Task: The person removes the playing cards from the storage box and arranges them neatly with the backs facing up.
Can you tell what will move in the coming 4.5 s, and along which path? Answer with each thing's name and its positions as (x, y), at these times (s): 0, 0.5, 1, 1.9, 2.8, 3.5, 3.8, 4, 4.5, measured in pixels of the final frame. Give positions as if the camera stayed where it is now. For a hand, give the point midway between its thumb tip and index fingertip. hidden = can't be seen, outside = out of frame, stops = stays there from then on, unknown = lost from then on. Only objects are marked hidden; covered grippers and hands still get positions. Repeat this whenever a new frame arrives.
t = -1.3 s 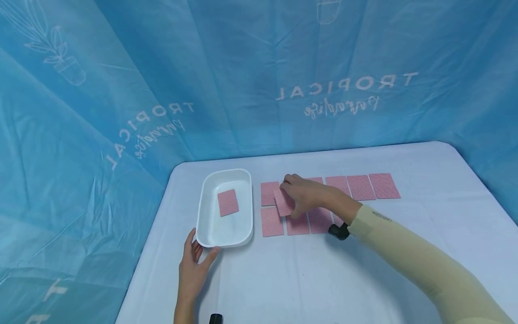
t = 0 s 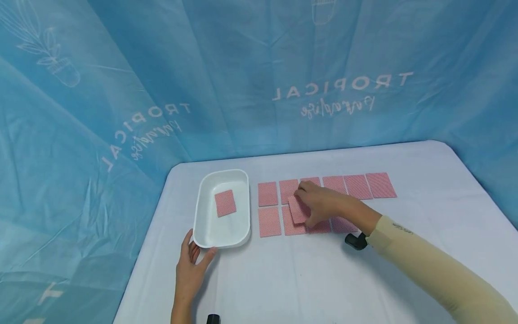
red-backed playing card: (299, 209) (307, 211) (318, 209) (335, 207) (350, 212) (361, 210) (362, 211) (362, 211) (371, 223)
right hand: (302, 209) (311, 209) (320, 210) (340, 210) (356, 212) (367, 214) (367, 214) (367, 215) (362, 212)

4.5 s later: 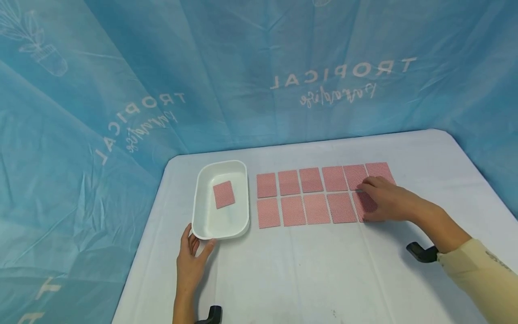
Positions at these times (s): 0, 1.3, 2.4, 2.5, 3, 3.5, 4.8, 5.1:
right hand: (362, 204) (336, 197) (307, 187) (304, 187) (290, 187) (279, 183) (238, 186) (228, 190)

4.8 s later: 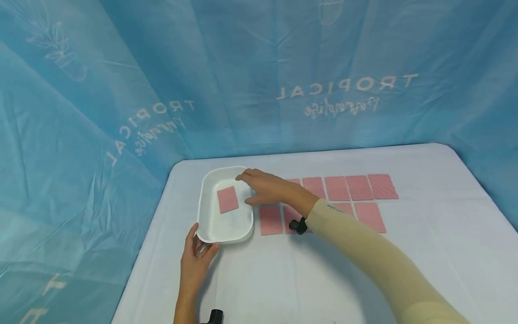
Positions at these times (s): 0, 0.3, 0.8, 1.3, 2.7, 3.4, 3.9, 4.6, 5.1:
right hand: (242, 191) (233, 195) (229, 201) (224, 200) (230, 204) (229, 203) (228, 203) stops

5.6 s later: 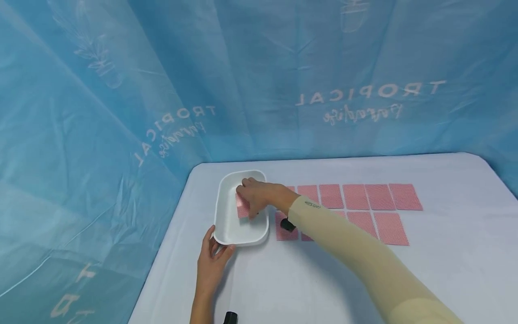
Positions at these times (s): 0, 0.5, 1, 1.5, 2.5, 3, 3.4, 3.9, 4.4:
red-backed playing card: (244, 204) (251, 200) (262, 194) (276, 195) (301, 196) (319, 197) (332, 200) (348, 204) (361, 208)
right hand: (246, 206) (252, 201) (263, 197) (274, 197) (302, 197) (319, 199) (331, 202) (346, 206) (360, 209)

